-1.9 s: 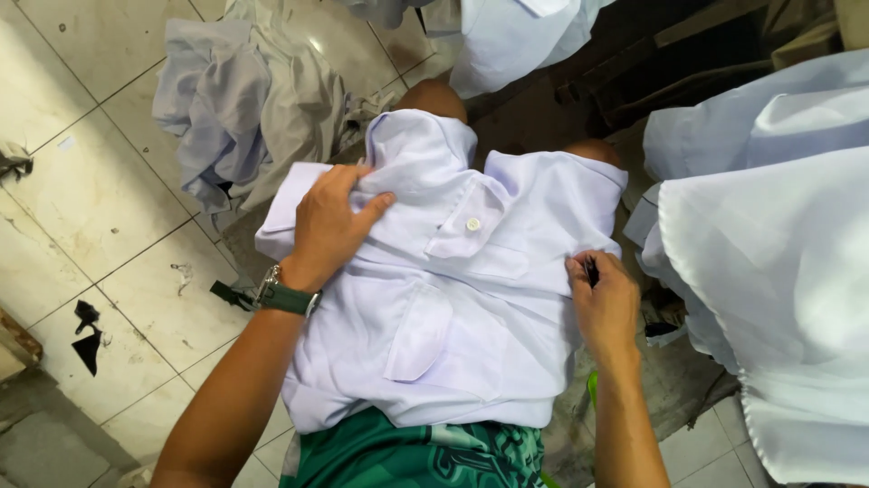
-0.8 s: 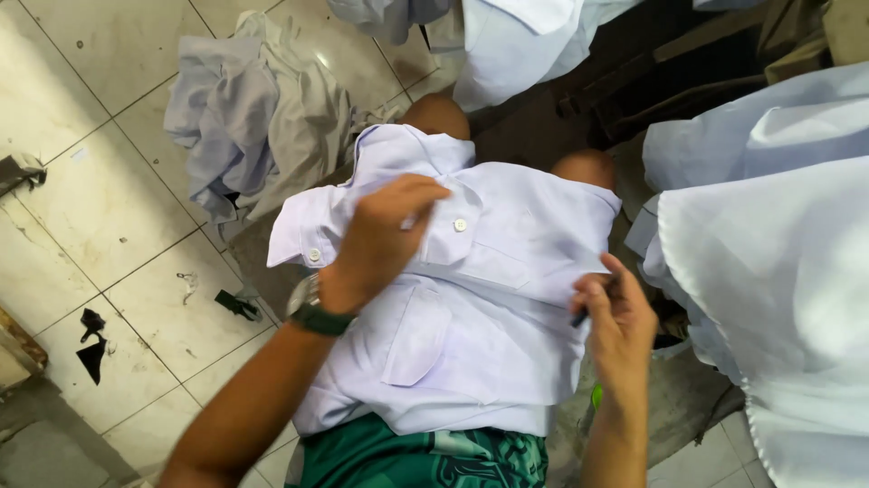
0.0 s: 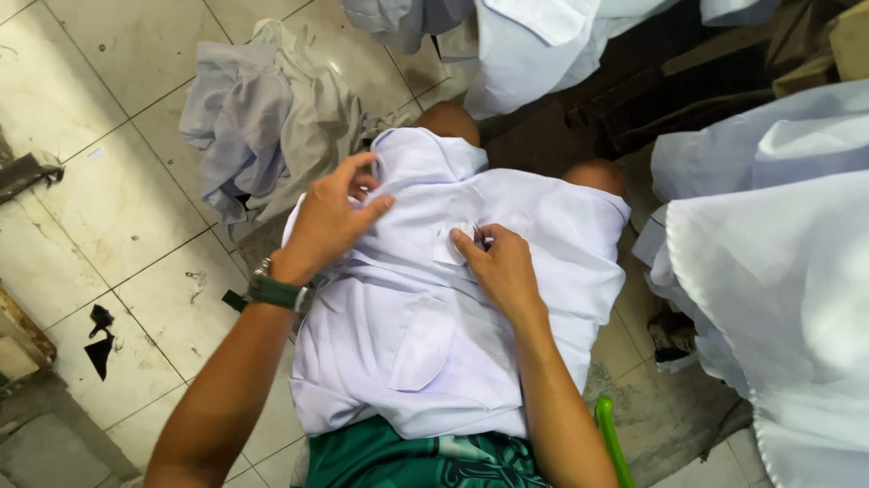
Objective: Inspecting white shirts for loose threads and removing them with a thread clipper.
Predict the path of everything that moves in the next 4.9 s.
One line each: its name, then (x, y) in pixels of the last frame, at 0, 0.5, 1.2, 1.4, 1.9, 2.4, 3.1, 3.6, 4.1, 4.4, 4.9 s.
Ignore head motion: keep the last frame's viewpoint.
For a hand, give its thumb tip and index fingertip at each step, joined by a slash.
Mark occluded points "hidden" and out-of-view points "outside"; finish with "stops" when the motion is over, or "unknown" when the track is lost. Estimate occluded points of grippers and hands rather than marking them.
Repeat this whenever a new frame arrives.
white button-up shirt with flap pockets: (455, 285) (458, 286) (456, 297) (448, 295) (453, 272) (459, 266) (463, 262) (471, 257) stops
black thread clipper: (482, 240) (616, 303) (525, 258) (486, 245) (515, 315) (507, 298) (451, 371) (468, 356) (459, 368) (457, 369) (437, 381)
left hand: (392, 203)/(376, 156) (362, 194)/(356, 170) (386, 291)/(409, 272) (347, 216)/(353, 211) (355, 243)/(342, 185) (459, 363)/(456, 289) (426, 327)/(429, 329) (453, 311)/(457, 312) (433, 319)/(441, 313) (435, 323)/(441, 312) (429, 325)/(429, 322)
right hand: (454, 234)/(470, 241) (582, 295)/(593, 313) (490, 252)/(492, 227) (461, 241)/(466, 211) (493, 316)/(494, 297) (465, 302)/(476, 271) (447, 351)/(440, 365) (464, 332)/(449, 344) (449, 339)/(436, 352) (447, 339)/(438, 351) (433, 338)/(424, 360)

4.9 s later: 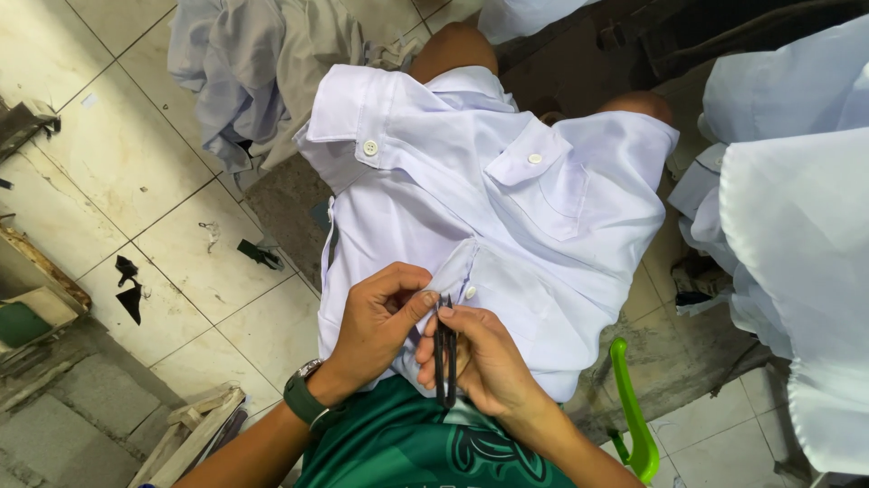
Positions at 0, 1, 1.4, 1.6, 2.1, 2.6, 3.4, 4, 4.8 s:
black thread clipper: (445, 352) (452, 333) (455, 330) (456, 329) (453, 324) (491, 290) (524, 292) (507, 295) (497, 308)
left hand: (435, 296)/(435, 292) (425, 285)/(434, 293) (429, 278)/(439, 278) (434, 278)/(442, 280) (429, 280)/(437, 284) (440, 261)/(439, 265) (451, 269)/(463, 243) (449, 275)/(449, 256) (451, 279)/(433, 263)
right hand: (441, 307)/(430, 331) (436, 289)/(426, 304) (439, 289)/(427, 301) (440, 288)/(430, 300) (438, 285)/(426, 296) (458, 287)/(466, 275) (520, 273)/(497, 273) (483, 287)/(483, 289) (482, 310)/(485, 298)

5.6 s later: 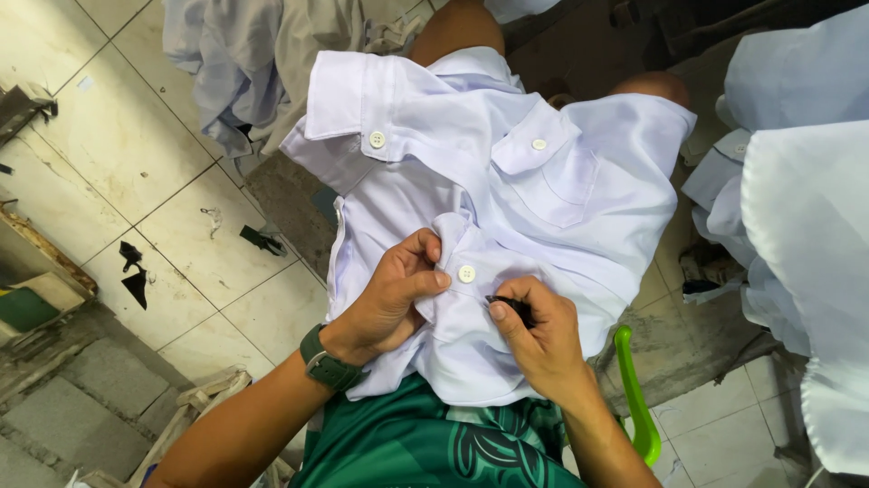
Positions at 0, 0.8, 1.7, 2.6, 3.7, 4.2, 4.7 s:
black thread clipper: (513, 309) (503, 312) (492, 320) (490, 319) (526, 309) (498, 314) (504, 318)
left hand: (450, 281)/(434, 259) (439, 284)/(421, 260) (425, 291)/(405, 262) (427, 293)/(406, 265) (437, 293)/(419, 267) (450, 293)/(435, 262) (459, 299)/(442, 271)
right hand: (496, 302)/(498, 307) (481, 308)/(488, 309) (469, 320)/(480, 315) (465, 317)/(478, 317) (496, 305)/(507, 310) (466, 312)/(475, 303) (472, 323)/(485, 309)

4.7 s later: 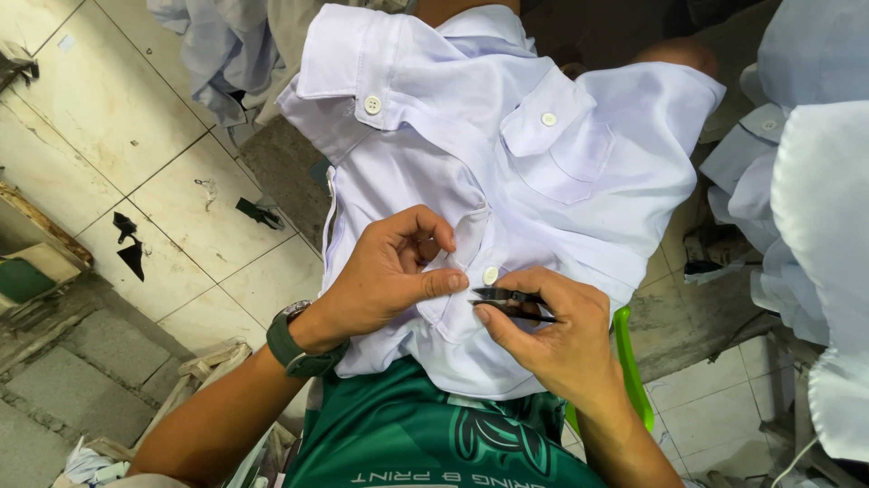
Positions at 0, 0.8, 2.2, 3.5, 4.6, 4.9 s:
black thread clipper: (513, 302) (521, 307) (537, 288) (588, 248) (510, 313) (549, 309)
left hand: (467, 282)/(449, 252) (475, 306)/(465, 267) (461, 303)/(502, 280) (441, 281)/(474, 230) (457, 296)/(483, 306) (456, 285)/(477, 293)
right hand: (479, 307)/(493, 292) (496, 292)/(509, 305) (510, 285)/(521, 278) (580, 248)/(583, 251) (480, 316)/(499, 308) (518, 306)/(530, 301)

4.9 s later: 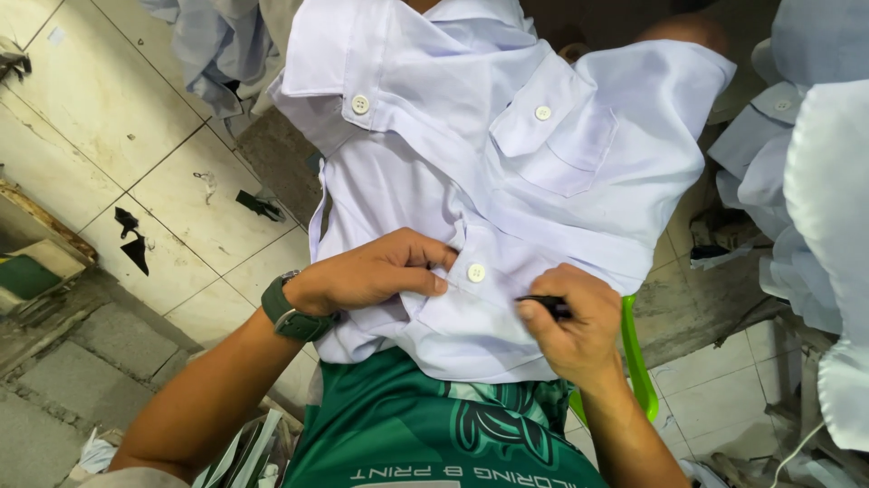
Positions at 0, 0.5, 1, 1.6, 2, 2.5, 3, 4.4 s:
black thread clipper: (549, 305) (553, 300) (612, 277) (586, 329) (583, 316) (574, 305) (575, 307) (606, 322)
left hand: (451, 283)/(474, 291) (438, 209)/(462, 209) (476, 253)/(463, 190) (537, 291)/(534, 280) (538, 293)/(530, 282) (536, 290)/(531, 279) (533, 291)/(530, 278) (456, 238)/(469, 239)
right hand: (516, 302)/(529, 297) (508, 299)/(541, 271) (567, 267)/(573, 280) (561, 330)/(570, 316) (548, 310)/(567, 313) (545, 301)/(558, 308) (541, 302)/(562, 300) (576, 331)/(588, 286)

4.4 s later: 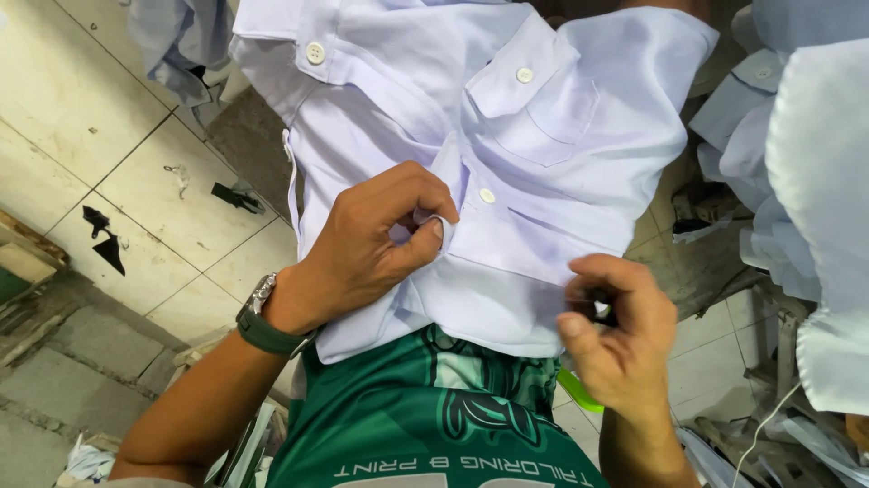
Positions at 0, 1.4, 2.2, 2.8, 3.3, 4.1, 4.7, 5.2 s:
white button-up shirt with flap pockets: (472, 156) (471, 174) (476, 169) (472, 167) (474, 169) (466, 170) (468, 179) (459, 171)
black thread clipper: (597, 304) (466, 306) (467, 293) (502, 245) (499, 247) (526, 247) (550, 247) (547, 236)
left hand: (439, 222)/(453, 223) (415, 261)/(421, 245) (430, 262)/(425, 252) (412, 223)/(413, 214) (386, 206)/(395, 168) (431, 196)/(440, 205) (478, 237)/(514, 187) (489, 272)/(516, 201)
right hand: (566, 315)/(578, 267) (464, 285)/(430, 303) (453, 262)/(434, 278) (453, 253)/(469, 225) (461, 247)/(475, 250) (530, 249)/(495, 227) (532, 268)/(541, 240) (521, 266)/(526, 246)

